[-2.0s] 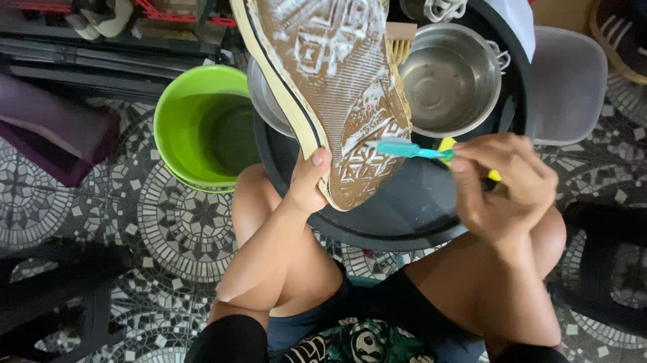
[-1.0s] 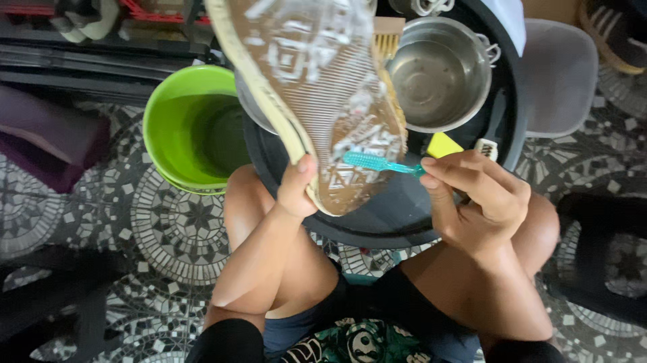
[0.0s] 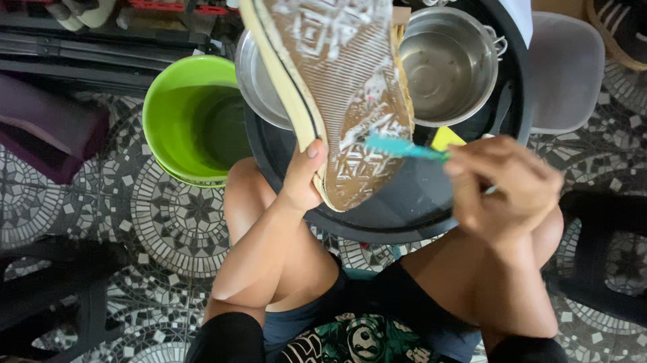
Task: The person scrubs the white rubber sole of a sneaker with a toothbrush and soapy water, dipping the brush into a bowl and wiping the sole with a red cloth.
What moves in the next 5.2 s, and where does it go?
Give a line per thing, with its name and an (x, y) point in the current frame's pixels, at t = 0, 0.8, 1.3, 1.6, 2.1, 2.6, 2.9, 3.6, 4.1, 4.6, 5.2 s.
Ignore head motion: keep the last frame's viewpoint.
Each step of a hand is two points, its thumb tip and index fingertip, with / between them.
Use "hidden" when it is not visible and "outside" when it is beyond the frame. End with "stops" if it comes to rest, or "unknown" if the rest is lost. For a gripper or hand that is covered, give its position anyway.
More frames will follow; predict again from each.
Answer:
sneaker with brown sole: (342, 76) (340, 74) (338, 74) (337, 71) (334, 72) (341, 69) (335, 66) (339, 64) (324, 60) (329, 62) (332, 62)
teal toothbrush: (438, 155) (411, 172) (417, 165) (419, 165) (432, 162) (445, 156) (436, 161) (436, 162) (448, 157) (448, 157) (444, 167)
left hand: (321, 147)/(346, 113) (317, 143)/(343, 114) (315, 142)/(343, 116) (315, 137)/(348, 110) (312, 139)/(351, 114) (316, 141)/(345, 114) (311, 138)/(347, 116) (310, 132)/(346, 105) (302, 129)/(339, 101) (304, 131)/(345, 111) (307, 132)/(344, 114)
right hand: (449, 154)/(450, 153) (431, 166)/(430, 168) (437, 159)/(435, 162) (444, 157)/(438, 163) (449, 159)/(448, 158) (459, 154)/(455, 158) (456, 158)/(456, 156) (450, 163)/(451, 160) (463, 154)/(461, 154) (461, 157)/(464, 153) (461, 163)/(464, 162)

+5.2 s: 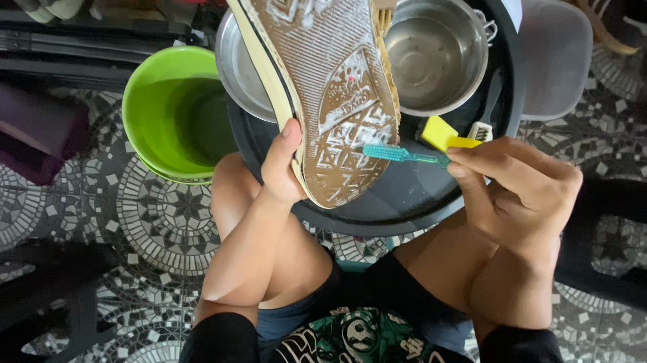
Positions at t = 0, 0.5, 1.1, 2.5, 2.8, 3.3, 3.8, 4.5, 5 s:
sneaker with brown sole: (320, 52) (319, 53) (319, 51) (328, 55) (331, 56) (327, 52) (307, 48) stops
teal toothbrush: (438, 160) (433, 157) (420, 158) (453, 136) (452, 138) (447, 147) (448, 150) (417, 162) (401, 170)
left hand: (296, 127)/(335, 107) (293, 125)/(328, 94) (291, 125)/(330, 93) (300, 132)/(339, 107) (305, 133)/(345, 112) (295, 126)/(334, 102) (276, 118)/(316, 91) (272, 105)/(322, 81) (272, 100)/(338, 71)
right hand: (455, 155)/(459, 155) (448, 155)/(448, 153) (436, 155)/(437, 156) (463, 141)/(466, 133) (468, 140)/(470, 135) (462, 147)/(464, 141) (459, 152)/(458, 147) (434, 157)/(434, 154) (421, 162)/(417, 165)

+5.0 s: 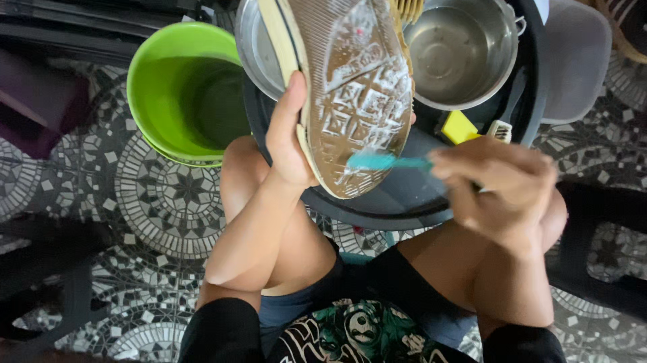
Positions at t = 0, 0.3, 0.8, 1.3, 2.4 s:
sneaker with brown sole: (334, 25) (337, 25) (376, 31) (415, 49) (425, 61)
teal toothbrush: (423, 163) (410, 178) (398, 182) (411, 179) (415, 174)
left hand: (296, 81)/(367, 55) (302, 84)/(354, 61) (337, 88)/(375, 81) (368, 99)/(400, 92) (372, 105)/(406, 100)
right hand: (445, 156)/(441, 159) (445, 164)/(424, 174) (426, 166)/(411, 179) (442, 160)/(425, 162) (441, 162)/(429, 169)

